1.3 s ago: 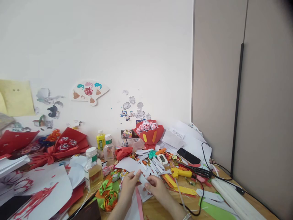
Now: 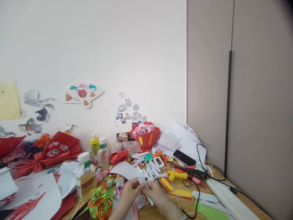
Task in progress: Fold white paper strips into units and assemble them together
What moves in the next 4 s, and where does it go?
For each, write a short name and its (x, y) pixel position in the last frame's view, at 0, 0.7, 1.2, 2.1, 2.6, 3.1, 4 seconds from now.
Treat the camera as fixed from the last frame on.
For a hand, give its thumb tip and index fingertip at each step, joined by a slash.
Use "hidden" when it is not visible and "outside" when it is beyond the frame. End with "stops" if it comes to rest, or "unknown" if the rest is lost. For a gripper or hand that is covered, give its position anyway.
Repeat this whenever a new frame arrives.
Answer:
folded white paper strip: (144, 185) (142, 181) (140, 182) (139, 178) (143, 176) (143, 178) (141, 177)
left hand: (146, 182)/(144, 189) (140, 176)/(139, 181) (137, 174)/(138, 178) (134, 173)/(134, 176) (146, 181)/(147, 183) (144, 180)/(146, 184) (142, 178)/(143, 179)
right hand: (141, 185)/(141, 193) (141, 186)/(141, 193) (140, 189)/(139, 191) (144, 183)/(146, 190) (144, 190)/(145, 192) (144, 191)/(145, 189) (147, 187)/(146, 184)

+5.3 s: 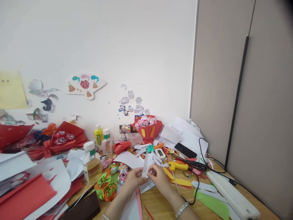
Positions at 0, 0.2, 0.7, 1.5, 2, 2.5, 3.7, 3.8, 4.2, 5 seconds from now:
left hand: (150, 180)/(151, 169) (150, 180)/(150, 170) (151, 178)/(148, 177) (149, 182)/(147, 164) (145, 182)/(147, 182) (146, 177)/(145, 178) (148, 173)/(145, 166) (148, 174)/(147, 174) (149, 171)/(144, 178) (149, 171)/(145, 177)
right hand: (150, 174)/(149, 173) (150, 175)/(148, 172) (150, 175)/(148, 170) (152, 174)/(149, 165) (151, 175)/(147, 166) (149, 176)/(147, 175) (150, 176)/(148, 167) stops

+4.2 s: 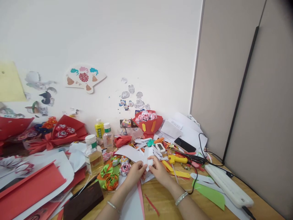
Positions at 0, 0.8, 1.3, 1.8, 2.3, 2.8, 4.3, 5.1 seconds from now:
folded white paper strip: (148, 158) (146, 158) (145, 157) (146, 157) (144, 157) (146, 165) (144, 158) (147, 160)
left hand: (149, 163)/(144, 170) (149, 164)/(146, 169) (150, 165)/(148, 166) (151, 165)/(149, 166) (146, 160)/(146, 162) (149, 167)/(147, 170) (145, 159)/(143, 162) (152, 167)/(150, 162)

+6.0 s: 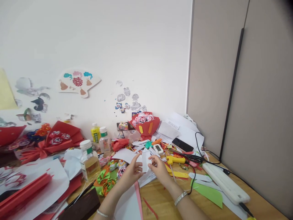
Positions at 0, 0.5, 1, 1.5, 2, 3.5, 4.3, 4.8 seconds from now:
left hand: (144, 174)/(142, 155) (144, 174)/(144, 173) (147, 168)/(145, 170) (147, 167)/(145, 165) (146, 166)/(145, 163) (145, 165)/(143, 163) (139, 162)/(138, 160) (139, 162)/(139, 162)
right hand: (150, 165)/(149, 159) (149, 167)/(147, 161) (149, 168)/(147, 161) (148, 169)/(147, 161) (146, 171)/(145, 162) (149, 163)/(149, 155) (150, 161)/(150, 160) (151, 161)/(149, 161)

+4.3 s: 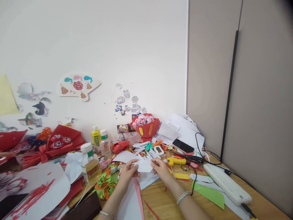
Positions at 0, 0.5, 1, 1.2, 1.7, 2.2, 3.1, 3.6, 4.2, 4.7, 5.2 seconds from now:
folded white paper strip: (145, 166) (145, 166) (147, 170) (147, 170) (146, 170) (147, 172) (148, 175) (147, 174) (148, 173) (150, 172) (150, 174)
left hand: (140, 164)/(139, 162) (139, 164)/(140, 164) (144, 165)/(143, 168) (144, 165)/(143, 168) (142, 166)/(144, 165) (145, 167)/(145, 170) (147, 169)/(146, 173) (146, 168)/(144, 173) (146, 168)/(146, 169) (147, 169)/(149, 168) (148, 170)/(147, 172)
right hand: (151, 163)/(150, 162) (151, 163)/(150, 162) (151, 162)/(150, 166) (151, 162)/(150, 167) (151, 165)/(150, 166) (149, 167)/(148, 170) (150, 168)/(149, 170) (178, 148)/(181, 147) (151, 169)/(150, 171) (152, 169)/(151, 172) (152, 171)/(152, 174)

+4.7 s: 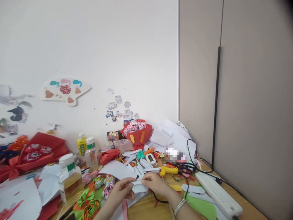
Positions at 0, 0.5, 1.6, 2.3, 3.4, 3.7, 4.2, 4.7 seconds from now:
folded white paper strip: (139, 186) (139, 188) (140, 193) (138, 192) (136, 190) (136, 190) (130, 181) (132, 178)
left hand: (135, 184)/(138, 181) (136, 184)/(136, 187) (139, 188)/(136, 194) (136, 186)/(137, 189) (135, 183)/(135, 191) (135, 183)/(135, 190) (130, 178)/(129, 182) (131, 177)/(127, 177)
right hand: (141, 182)/(140, 186) (142, 185)/(141, 189) (142, 188)/(140, 191) (142, 186)/(138, 188) (180, 155)/(178, 152) (178, 153)/(173, 149) (132, 189)/(133, 190) (137, 183)/(136, 183)

